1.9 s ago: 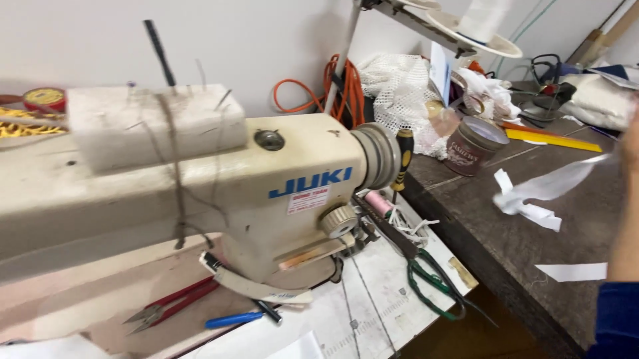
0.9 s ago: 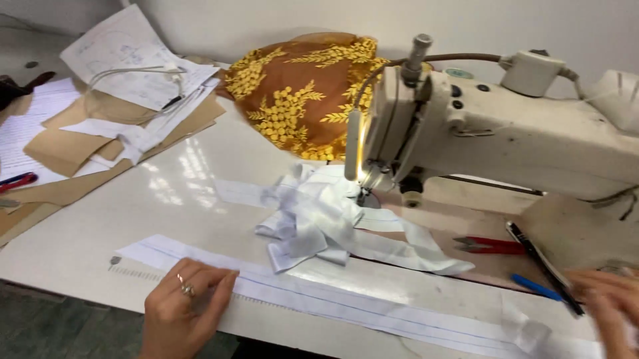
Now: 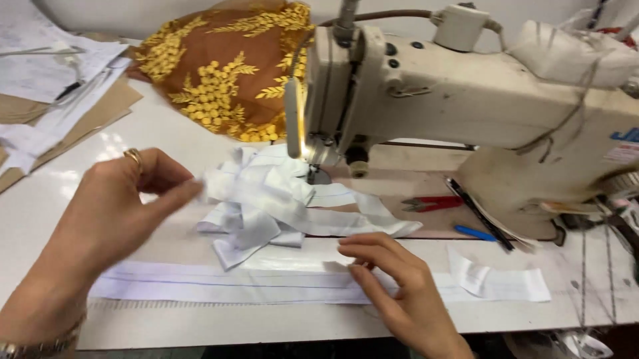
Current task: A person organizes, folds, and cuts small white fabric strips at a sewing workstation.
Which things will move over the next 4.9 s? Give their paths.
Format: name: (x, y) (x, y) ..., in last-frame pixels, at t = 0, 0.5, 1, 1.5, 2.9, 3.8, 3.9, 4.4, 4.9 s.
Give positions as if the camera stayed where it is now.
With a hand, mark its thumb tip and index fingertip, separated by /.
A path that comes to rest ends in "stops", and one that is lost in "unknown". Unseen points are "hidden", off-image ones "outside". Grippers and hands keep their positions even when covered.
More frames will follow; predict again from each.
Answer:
long white fabric strip: (235, 189) (335, 278) (330, 260) (322, 280) (184, 202) (234, 169) (218, 166) (237, 196) (241, 220)
pile of white fabric strips: (262, 204) (262, 204) (262, 204) (262, 204) (262, 204) (262, 204) (262, 204) (262, 204) (271, 195)
left hand: (204, 195)/(197, 199) (329, 273)/(334, 257) (311, 264)/(317, 249) (336, 304)/(334, 271) (190, 197)/(190, 173) (225, 165)/(230, 166) (206, 161)/(210, 166) (216, 182)/(222, 187) (253, 204)/(258, 207)
right hand: (353, 268)/(337, 253) (340, 284)/(330, 264) (338, 271)/(335, 267) (337, 281)/(332, 278) (371, 220)/(359, 217) (375, 226)/(363, 223) (374, 227)/(363, 225) (262, 255)/(255, 207) (308, 220)/(297, 187)

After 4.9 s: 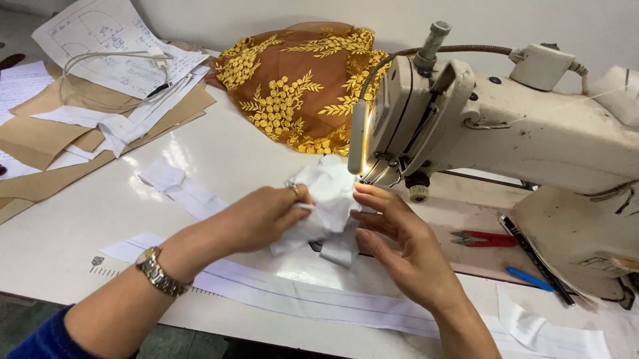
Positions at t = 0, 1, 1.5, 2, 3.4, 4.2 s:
long white fabric strip: (290, 224) (264, 166) (278, 185) (281, 205) (281, 240) (240, 203)
white fabric strip with blue line: (359, 307) (454, 306) (461, 294) (506, 308) (491, 295) (491, 295)
pile of white fabric strips: (324, 204) (296, 166) stops
left hand: (305, 210)/(307, 214) (265, 162)/(263, 167) (279, 178)/(286, 175) (280, 201)/(290, 199) (296, 230)/(297, 231) (212, 171)/(220, 164)
right hand: (360, 234)/(352, 200) (469, 296)/(456, 287) (390, 330)/(389, 283) (523, 321)/(487, 307) (388, 261)/(370, 258) (369, 286)/(349, 288)

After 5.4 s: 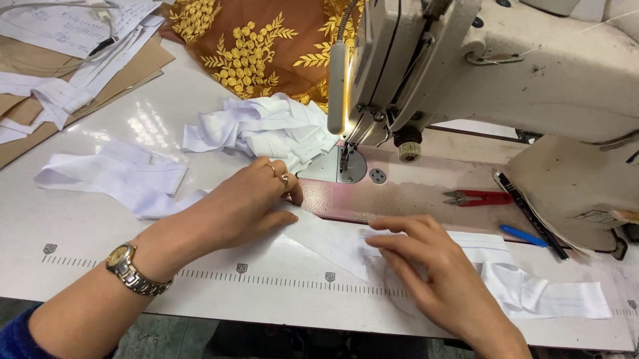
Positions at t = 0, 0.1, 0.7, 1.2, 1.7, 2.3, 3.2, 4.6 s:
long white fabric strip: (190, 204) (189, 203) (201, 196) (178, 198) (182, 202) (206, 196) (208, 190) (207, 185)
left hand: (294, 220)/(295, 207) (291, 220)/(289, 214) (262, 237)/(251, 243) (293, 217)/(293, 211) (288, 224)/(285, 226) (336, 202)/(326, 208) (348, 188)/(345, 186) (346, 188)/(341, 202)
right hand: (384, 256)/(362, 244) (369, 252)/(348, 236) (367, 240)/(352, 234) (315, 250)/(304, 202) (394, 223)/(382, 211) (370, 184)/(358, 186) (354, 204)/(355, 208) (364, 186)/(357, 192)

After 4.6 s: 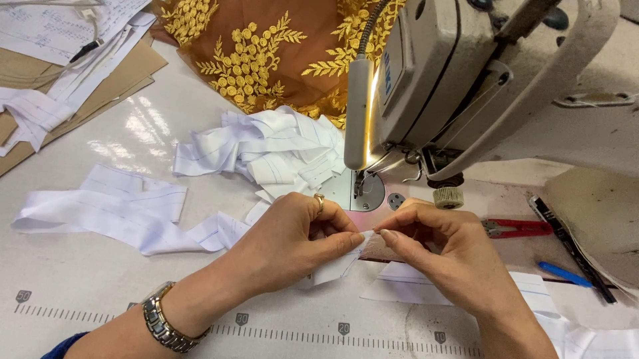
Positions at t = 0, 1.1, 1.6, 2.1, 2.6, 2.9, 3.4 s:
left hand: (362, 238)/(355, 255) (361, 241)/(355, 257) (361, 242)/(356, 259) (368, 249)/(361, 264) (367, 249)/(357, 266) (369, 255)/(354, 267) (361, 254)/(327, 266)
right hand: (383, 234)/(375, 239) (381, 237)/(370, 240) (380, 241)/(373, 245) (385, 243)/(382, 250) (397, 236)/(396, 242) (398, 236)/(395, 239) (439, 212)/(436, 214)

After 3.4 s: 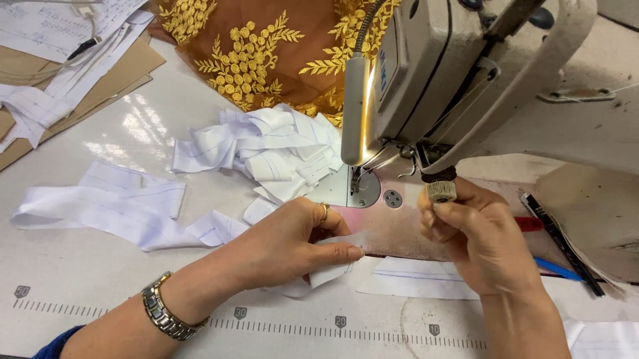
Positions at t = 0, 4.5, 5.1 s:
long white fabric strip: (195, 232) (192, 247) (190, 249)
left hand: (361, 252)/(328, 264) (346, 206)/(343, 204) (338, 202)/(335, 206)

